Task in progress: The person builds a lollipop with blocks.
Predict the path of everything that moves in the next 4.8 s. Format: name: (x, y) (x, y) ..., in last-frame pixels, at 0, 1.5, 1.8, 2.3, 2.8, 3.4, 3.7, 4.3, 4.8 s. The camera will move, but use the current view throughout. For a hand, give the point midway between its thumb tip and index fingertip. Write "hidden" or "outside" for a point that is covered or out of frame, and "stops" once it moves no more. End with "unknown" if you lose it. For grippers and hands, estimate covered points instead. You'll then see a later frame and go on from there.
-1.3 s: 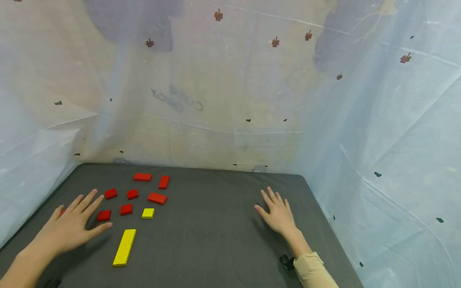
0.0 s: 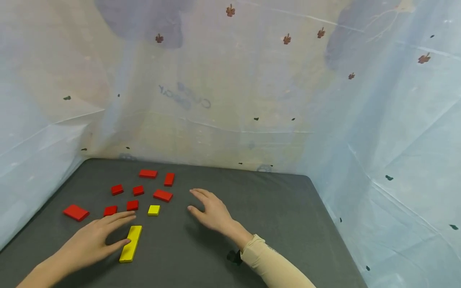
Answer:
long yellow block: (131, 243) (131, 244) (131, 244) (131, 244) (134, 243) (168, 233) (189, 232) (212, 234) (212, 237)
small yellow square block: (153, 210) (153, 210) (153, 210) (152, 212) (155, 211) (181, 204) (198, 202) (220, 207) (219, 212)
left hand: (129, 232) (132, 247) (131, 248) (132, 248) (135, 247) (168, 237) (188, 236) (211, 239) (212, 241)
right hand: (185, 200) (150, 211) (150, 212) (149, 213) (152, 212) (179, 206) (195, 204) (218, 208) (217, 213)

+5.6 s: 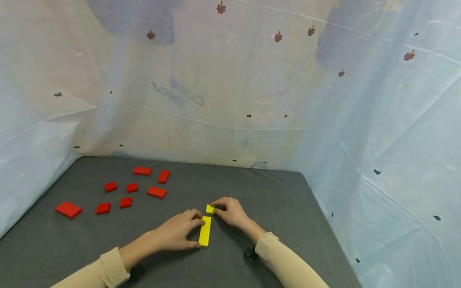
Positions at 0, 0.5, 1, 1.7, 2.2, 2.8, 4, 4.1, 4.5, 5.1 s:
red rectangular block: (157, 192) (157, 192) (157, 192) (157, 192) (157, 192) (157, 192) (158, 192) (158, 192) (158, 191) (181, 192)
left hand: (200, 237) (201, 237) (201, 238) (201, 238) (185, 211) (158, 189) (150, 194) (150, 194) (150, 193) (174, 195)
right hand: (209, 208) (206, 210) (205, 212) (205, 212) (207, 212) (204, 226) (202, 232) unknown

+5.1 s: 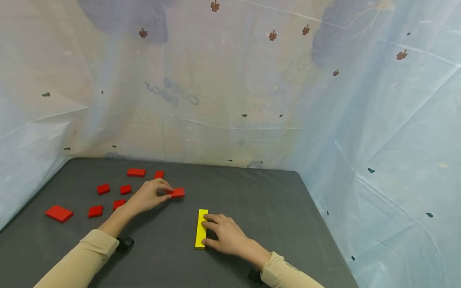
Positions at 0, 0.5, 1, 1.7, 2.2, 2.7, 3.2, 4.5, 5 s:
red rectangular block: (176, 193) (194, 196) (204, 201) (204, 206) stops
left hand: (168, 196) (188, 199) (197, 204) (197, 208) (197, 208) (191, 201) (158, 190) (123, 190) (131, 188)

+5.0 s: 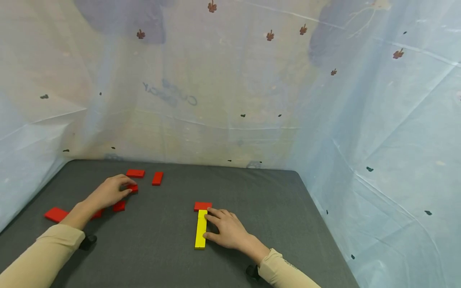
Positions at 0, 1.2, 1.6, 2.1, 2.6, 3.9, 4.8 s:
small red square block: (133, 188) (189, 189) (197, 194) (200, 197) stops
left hand: (129, 189) (187, 191) (195, 196) (198, 199) (198, 200) (153, 185) (114, 206)

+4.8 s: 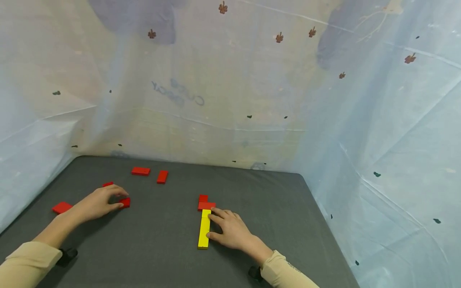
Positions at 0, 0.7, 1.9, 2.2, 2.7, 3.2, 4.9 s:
small red square block: (125, 203) (125, 203) (173, 181) (187, 180) (205, 181) (215, 189) (213, 199)
left hand: (120, 202) (121, 204) (170, 183) (184, 182) (203, 183) (212, 191) (211, 199)

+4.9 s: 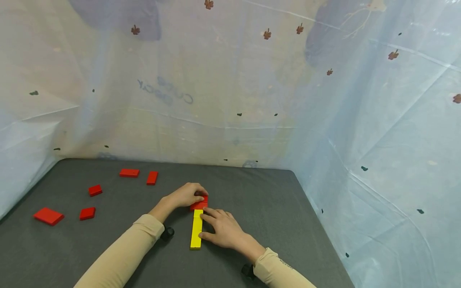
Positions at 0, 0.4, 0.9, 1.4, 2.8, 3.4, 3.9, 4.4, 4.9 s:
red rectangular block: (152, 178) (152, 178) (152, 178) (152, 178) (155, 180) (169, 184) (181, 190) (187, 193) (188, 195)
left hand: (202, 198) (201, 197) (186, 180) (161, 175) (151, 181) (166, 186) (178, 194) (184, 196) (185, 198)

